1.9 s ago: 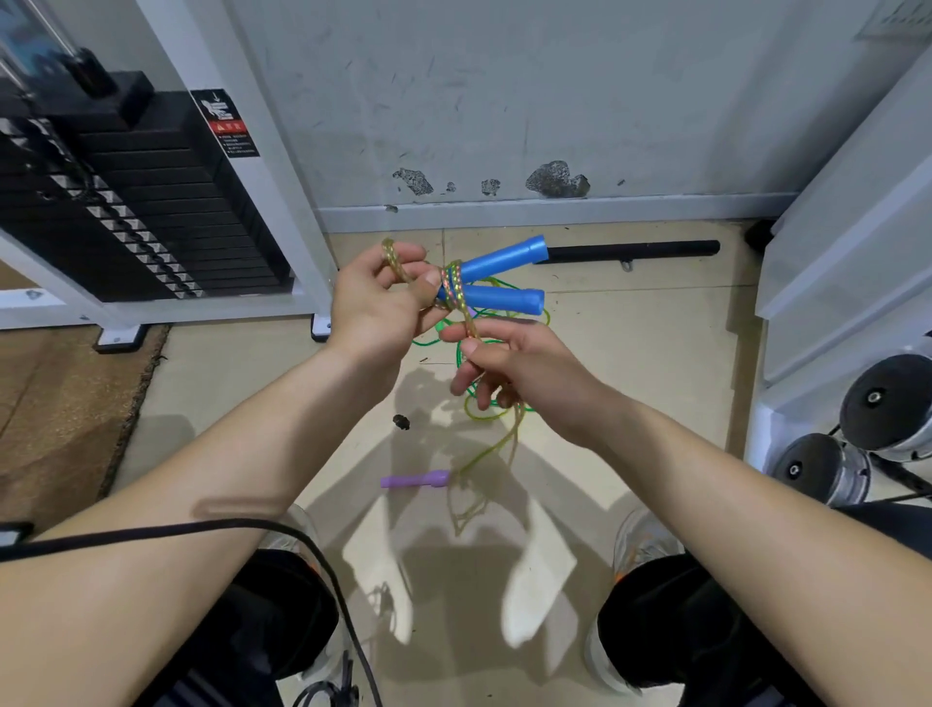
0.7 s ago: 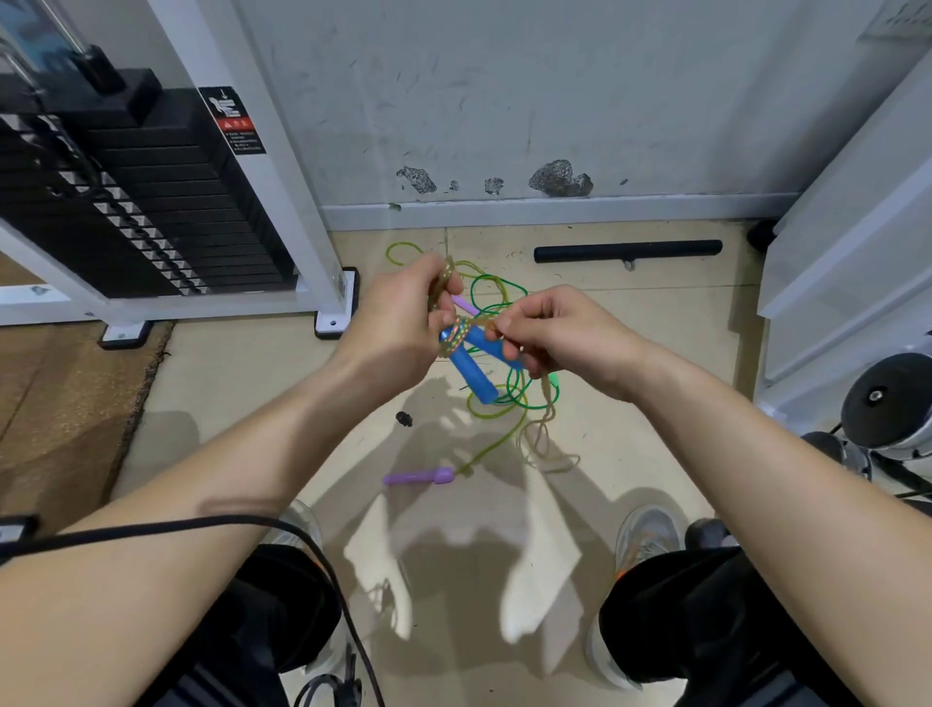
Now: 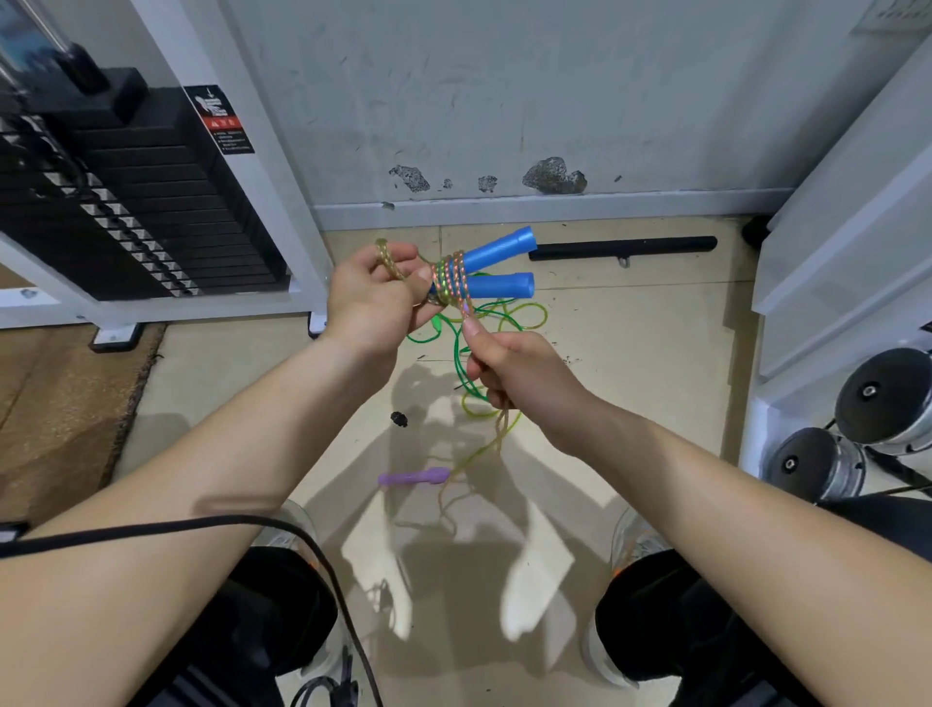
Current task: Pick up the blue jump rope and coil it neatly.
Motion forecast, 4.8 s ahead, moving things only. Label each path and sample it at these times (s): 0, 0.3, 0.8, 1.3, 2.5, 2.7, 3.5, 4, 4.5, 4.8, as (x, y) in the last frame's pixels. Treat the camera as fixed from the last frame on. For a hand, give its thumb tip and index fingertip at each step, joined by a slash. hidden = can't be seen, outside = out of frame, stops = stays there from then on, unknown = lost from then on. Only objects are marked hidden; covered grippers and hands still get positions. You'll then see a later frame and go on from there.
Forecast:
jump rope with blue handles: (469, 277) (480, 298) (466, 336) (474, 288) (460, 363) (453, 337) (459, 277) (455, 356) (457, 285) (454, 271)
left hand: (425, 275)/(417, 257) (444, 294)/(445, 267) (424, 295)/(444, 274) (428, 267)/(437, 248) (430, 320)/(442, 302) (410, 296)/(431, 280) (416, 291)/(413, 264) (419, 312)/(427, 300) (407, 269)/(398, 260) (401, 280)/(389, 265)
right hand: (461, 317)/(474, 374) (475, 343)/(480, 335) (503, 306)/(492, 307) (477, 317)/(469, 331) (492, 344)/(503, 365) (500, 330)/(489, 339) (469, 319)/(491, 357) (507, 351)/(503, 351) (476, 323)/(492, 320) (483, 318)/(487, 332)

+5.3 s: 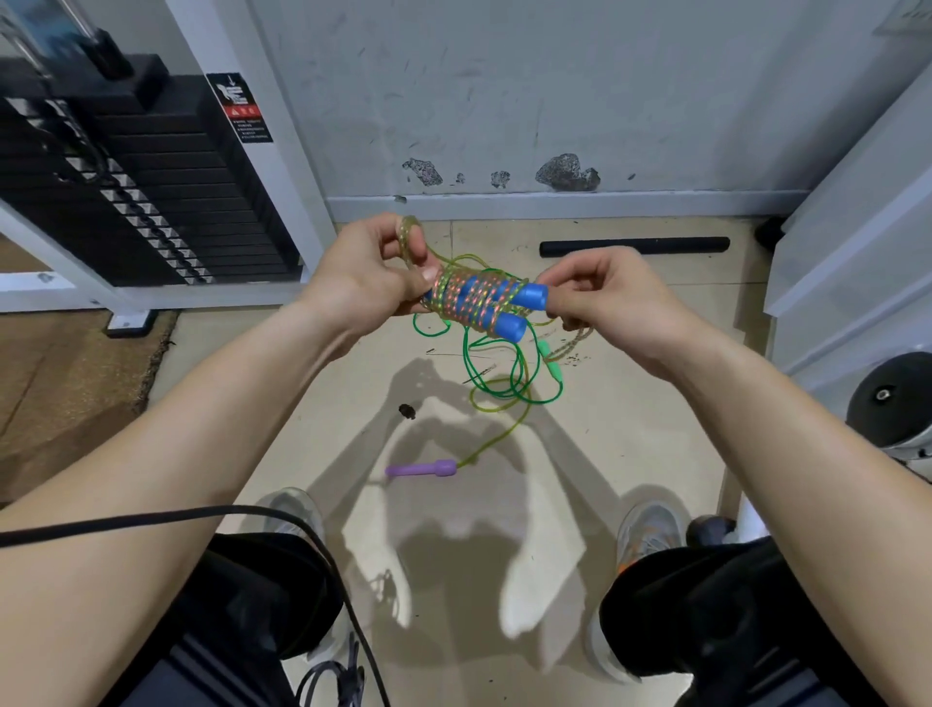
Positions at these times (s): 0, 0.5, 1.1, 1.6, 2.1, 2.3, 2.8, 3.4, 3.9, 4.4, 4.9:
jump rope with blue handles: (476, 299) (468, 277) (503, 354) (516, 390) (527, 377) (526, 357) (519, 351) (532, 351) (535, 351) (537, 355) (535, 360)
left hand: (432, 274)/(421, 256) (409, 257)/(401, 243) (478, 308)/(491, 302) (472, 324)/(490, 311) (492, 333)/(493, 317) (511, 337)/(504, 320) (511, 324)/(514, 307) (481, 295)/(510, 279) (478, 293)/(505, 273) (491, 291)/(506, 267) (478, 312)/(493, 295)
right hand: (537, 301)/(535, 299) (546, 278)/(546, 270) (510, 330)/(513, 338) (561, 343)/(488, 346) (496, 308)/(507, 340) (513, 288)/(518, 325) (528, 284)/(519, 312) (535, 260)/(550, 305) (551, 247)/(571, 301) (551, 261)/(573, 310) (534, 266)/(574, 312)

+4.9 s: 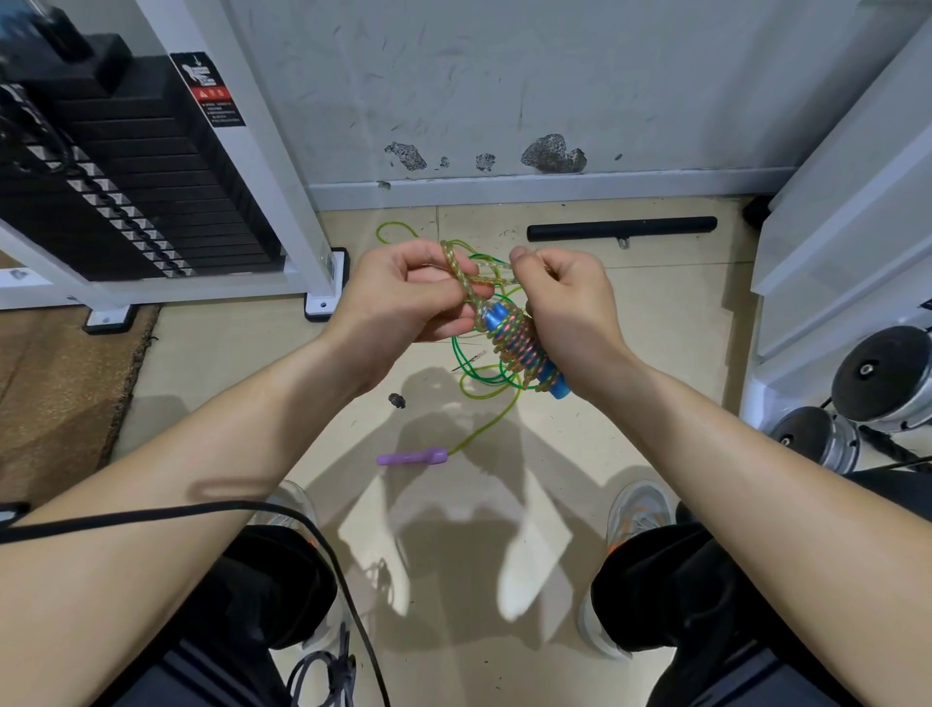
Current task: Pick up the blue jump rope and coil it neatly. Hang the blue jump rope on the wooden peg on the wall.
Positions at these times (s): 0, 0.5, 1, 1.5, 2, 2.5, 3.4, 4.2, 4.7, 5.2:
jump rope with blue handles: (517, 343) (513, 349) (507, 332) (478, 323) (469, 321) (478, 325) (474, 362) (478, 313) (490, 205) outside
left hand: (457, 296)/(472, 277) (464, 310)/(446, 293) (450, 300)/(440, 285) (425, 310)/(403, 274) (441, 273)/(408, 255) (463, 265)/(433, 256) (459, 266)/(426, 252) (433, 279)/(439, 246) (459, 137)/(453, 122) outside
right hand: (513, 247)/(555, 293) (485, 261)/(482, 300) (500, 254)/(494, 296) (438, 323)/(439, 309) (449, 337)/(468, 327) (438, 325)/(456, 319) (454, 328)/(477, 357) (492, 252)/(487, 261) (510, 119)/(508, 127) outside

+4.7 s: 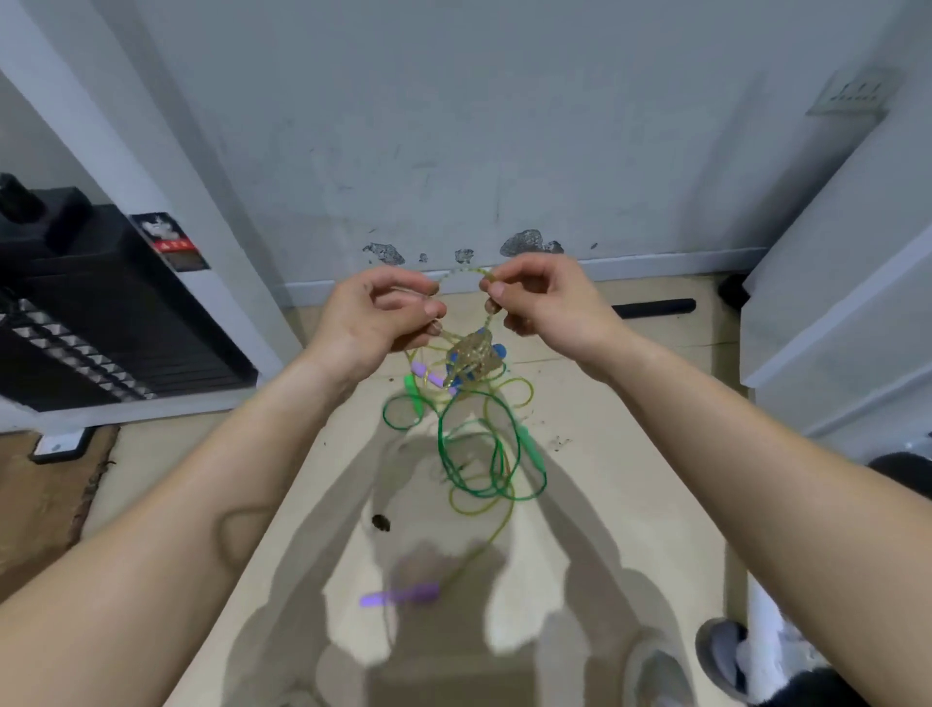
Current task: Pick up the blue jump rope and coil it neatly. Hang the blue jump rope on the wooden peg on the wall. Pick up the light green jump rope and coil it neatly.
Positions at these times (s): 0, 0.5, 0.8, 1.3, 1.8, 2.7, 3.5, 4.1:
jump rope with blue handles: (473, 359) (456, 4) hidden hidden hidden hidden hidden hidden
left hand: (438, 310)/(431, 294) outside unknown
right hand: (491, 288)/(488, 291) outside unknown

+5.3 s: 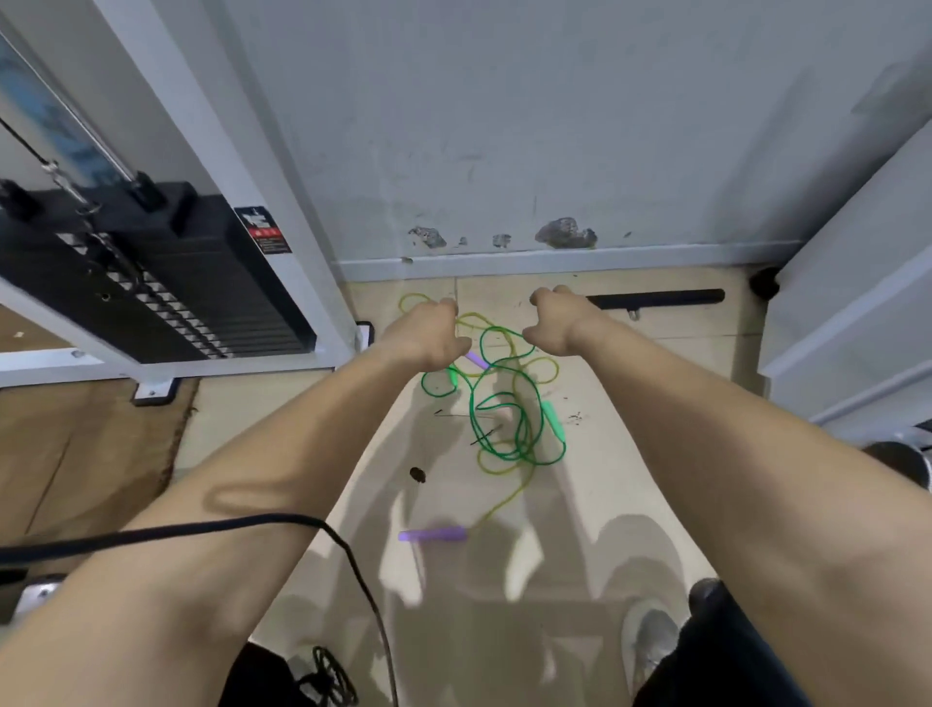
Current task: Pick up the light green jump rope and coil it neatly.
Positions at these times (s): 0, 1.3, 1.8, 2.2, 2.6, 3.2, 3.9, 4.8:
jump rope with light green handles: (502, 401) (506, 417) (502, 422) (503, 414) (501, 436) (479, 366) (464, 346) (472, 372)
left hand: (468, 341)/(449, 314) (455, 389)/(459, 381) (452, 438)/(448, 440) (455, 449)/(458, 428) (459, 444)/(458, 441) (456, 383)/(488, 389) (425, 357)/(447, 354) (484, 446)/(480, 379)
right hand: (529, 330)/(539, 302) (543, 431)/(553, 418) (559, 426)/(561, 418) (528, 416)/(522, 410) (530, 443)/(520, 437) (496, 398)/(486, 380) (486, 390)/(476, 380) (463, 400)/(473, 404)

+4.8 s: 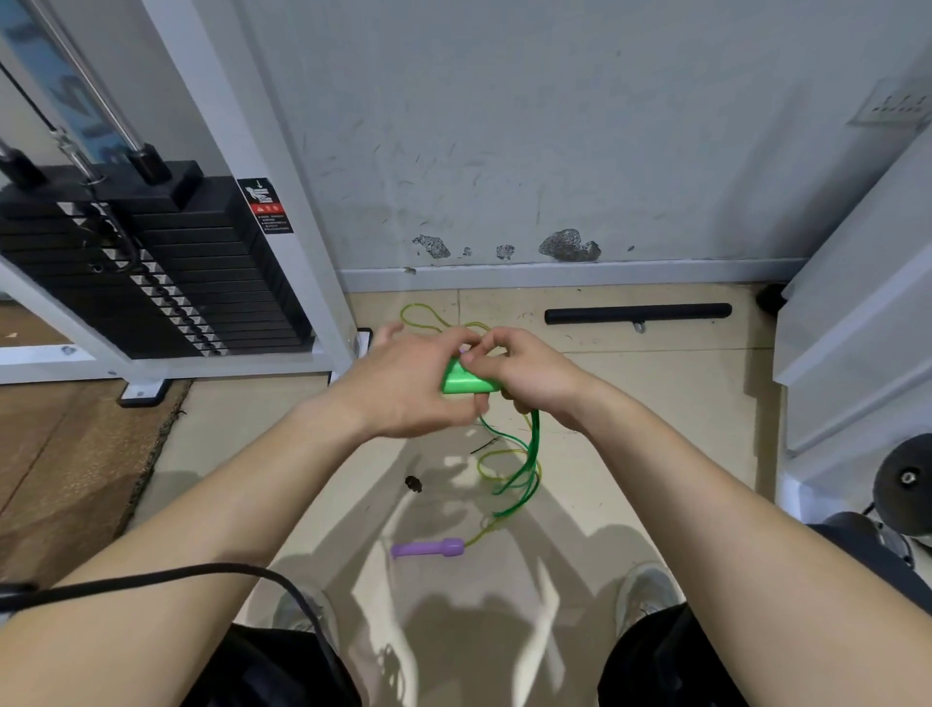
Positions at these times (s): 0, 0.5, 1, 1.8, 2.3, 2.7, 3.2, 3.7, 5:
jump rope with light green handles: (473, 382) (428, 306) (465, 247) (474, 373) (454, 373) (452, 421) (482, 453) (482, 459) (484, 473)
left hand: (486, 403)/(482, 336) (342, 266)/(331, 288) (400, 315)/(393, 319) (478, 385)/(488, 362) (444, 411)/(450, 401) (465, 354)/(488, 403) (495, 420)/(526, 421) (495, 415)/(524, 426) (501, 421)/(512, 426)
right hand: (463, 357)/(474, 362) (544, 395)/(564, 411) (549, 186)/(531, 237) (497, 372)/(481, 305) (495, 365)/(497, 382) (488, 364)/(490, 358) (519, 379)/(513, 345) (521, 388)/(517, 374) (510, 381)/(517, 384)

